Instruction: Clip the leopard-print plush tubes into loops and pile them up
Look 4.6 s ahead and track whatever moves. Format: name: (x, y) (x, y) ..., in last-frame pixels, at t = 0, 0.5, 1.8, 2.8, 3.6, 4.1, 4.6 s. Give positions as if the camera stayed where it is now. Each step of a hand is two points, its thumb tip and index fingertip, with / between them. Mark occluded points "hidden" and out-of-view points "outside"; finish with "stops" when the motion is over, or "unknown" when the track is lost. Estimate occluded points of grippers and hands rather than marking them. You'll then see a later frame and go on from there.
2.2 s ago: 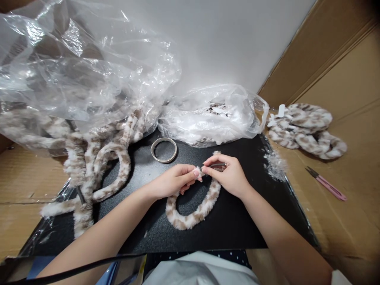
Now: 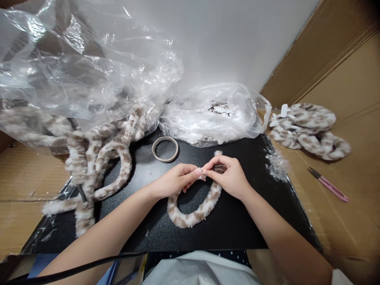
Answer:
leopard-print plush tube: (191, 220) (190, 221) (189, 215) (194, 163) (196, 166) (203, 166) (197, 168)
left hand: (207, 172)/(199, 184) (205, 170)/(198, 181) (163, 136)/(171, 154) unknown
right hand: (201, 171)/(206, 171) (200, 171)/(205, 167) (176, 208)/(183, 190) (204, 166)/(203, 166) (219, 151)/(207, 152) (243, 141)/(228, 142) (217, 153)/(216, 146)

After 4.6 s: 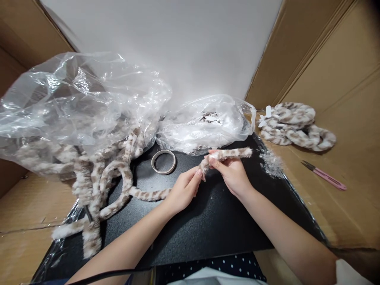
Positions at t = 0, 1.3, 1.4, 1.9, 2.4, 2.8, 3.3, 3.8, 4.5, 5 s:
leopard-print plush tube: (194, 176) (184, 176) (184, 177) (183, 180) (180, 182) stops
right hand: (209, 158)/(209, 152) (206, 167)/(206, 166) (207, 167)/(206, 166) (204, 171)/(203, 171) (202, 172)/(198, 170) (207, 169)/(205, 170) (204, 170)/(203, 170) (202, 173)/(202, 172) (202, 173)/(201, 157) (205, 168)/(207, 166)

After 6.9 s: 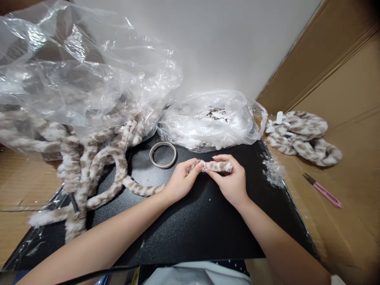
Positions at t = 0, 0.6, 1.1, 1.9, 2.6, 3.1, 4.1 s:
leopard-print plush tube: (175, 181) (172, 183) (171, 183) (174, 197) (170, 183) (171, 180) (169, 175)
left hand: (204, 163)/(197, 175) (206, 167)/(201, 178) (207, 165)/(200, 177) (206, 169)/(198, 180) (156, 192)/(146, 205) (213, 173)/(214, 162) (209, 169)/(207, 178)
right hand: (206, 169)/(212, 160) (204, 171)/(209, 161) (204, 170)/(207, 163) (213, 168)/(220, 165) (229, 157)/(242, 156) (221, 163)/(235, 158) (208, 169)/(216, 159)

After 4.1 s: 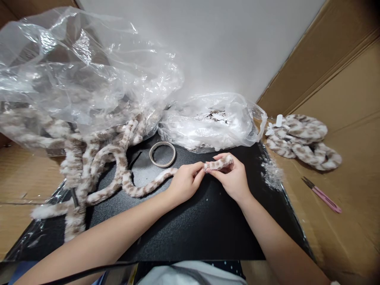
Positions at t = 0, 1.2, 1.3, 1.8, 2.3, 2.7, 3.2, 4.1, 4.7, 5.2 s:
leopard-print plush tube: (167, 174) (165, 175) (165, 175) (164, 177) (165, 177) (165, 177) (164, 177) (163, 177) (162, 178) (157, 183)
left hand: (207, 169)/(205, 179) (206, 167)/(199, 177) (205, 166)/(200, 176) (207, 165)/(205, 176) (208, 168)/(206, 176) (206, 167)/(202, 177) (205, 165)/(199, 179) (204, 168)/(197, 178) (208, 168)/(199, 181) (206, 166)/(202, 177)
right hand: (206, 169)/(214, 160) (207, 169)/(208, 167) (205, 169)/(208, 167) (203, 167)/(199, 166) (208, 164)/(210, 165) (207, 165)/(213, 161) (205, 168)/(208, 163) (209, 168)/(211, 163) (206, 171)/(209, 154) (205, 173)/(211, 150)

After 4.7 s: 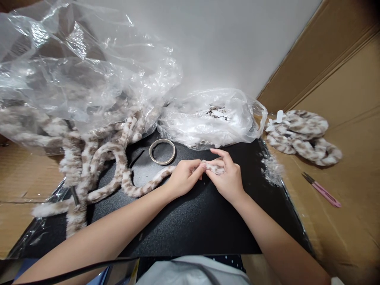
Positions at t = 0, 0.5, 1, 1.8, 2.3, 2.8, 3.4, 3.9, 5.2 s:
leopard-print plush tube: (162, 175) (157, 180) (158, 180) (158, 179) (158, 179) (157, 181) (158, 180) (158, 180) (202, 156)
left hand: (208, 165)/(200, 178) (206, 163)/(202, 174) (205, 161)/(198, 176) (206, 160)/(199, 174) (205, 161)/(198, 175) (204, 158)/(198, 177) (203, 159)/(201, 170) (204, 162)/(198, 173) (154, 167)/(146, 177)
right hand: (206, 168)/(209, 151) (205, 170)/(211, 147) (206, 166)/(211, 157) (205, 165)/(212, 154) (209, 165)/(210, 157) (202, 164)/(211, 157) (205, 167)/(210, 154) (207, 168)/(208, 173) (263, 142)/(267, 154)

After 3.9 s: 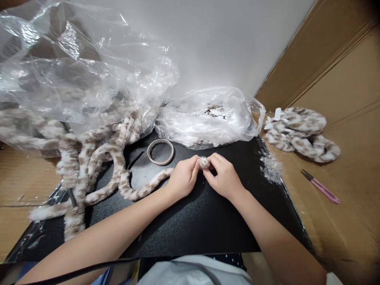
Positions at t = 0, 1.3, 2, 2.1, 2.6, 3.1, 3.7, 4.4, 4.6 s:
leopard-print plush tube: (156, 180) (201, 155) (190, 161) (188, 159) (179, 152) (178, 151) stops
left hand: (202, 161)/(197, 172) (153, 168)/(144, 178) (220, 171)/(222, 163) (215, 167)/(215, 174) (203, 165)/(206, 167) (203, 166)/(202, 171) (202, 160)/(198, 169) (205, 163)/(199, 175) (206, 165)/(200, 175)
right hand: (206, 167)/(207, 172) (261, 140)/(265, 152) (220, 163)/(222, 170) (217, 163)/(220, 170) (208, 162)/(208, 160) (203, 168)/(201, 165) (203, 167)/(202, 154) stops

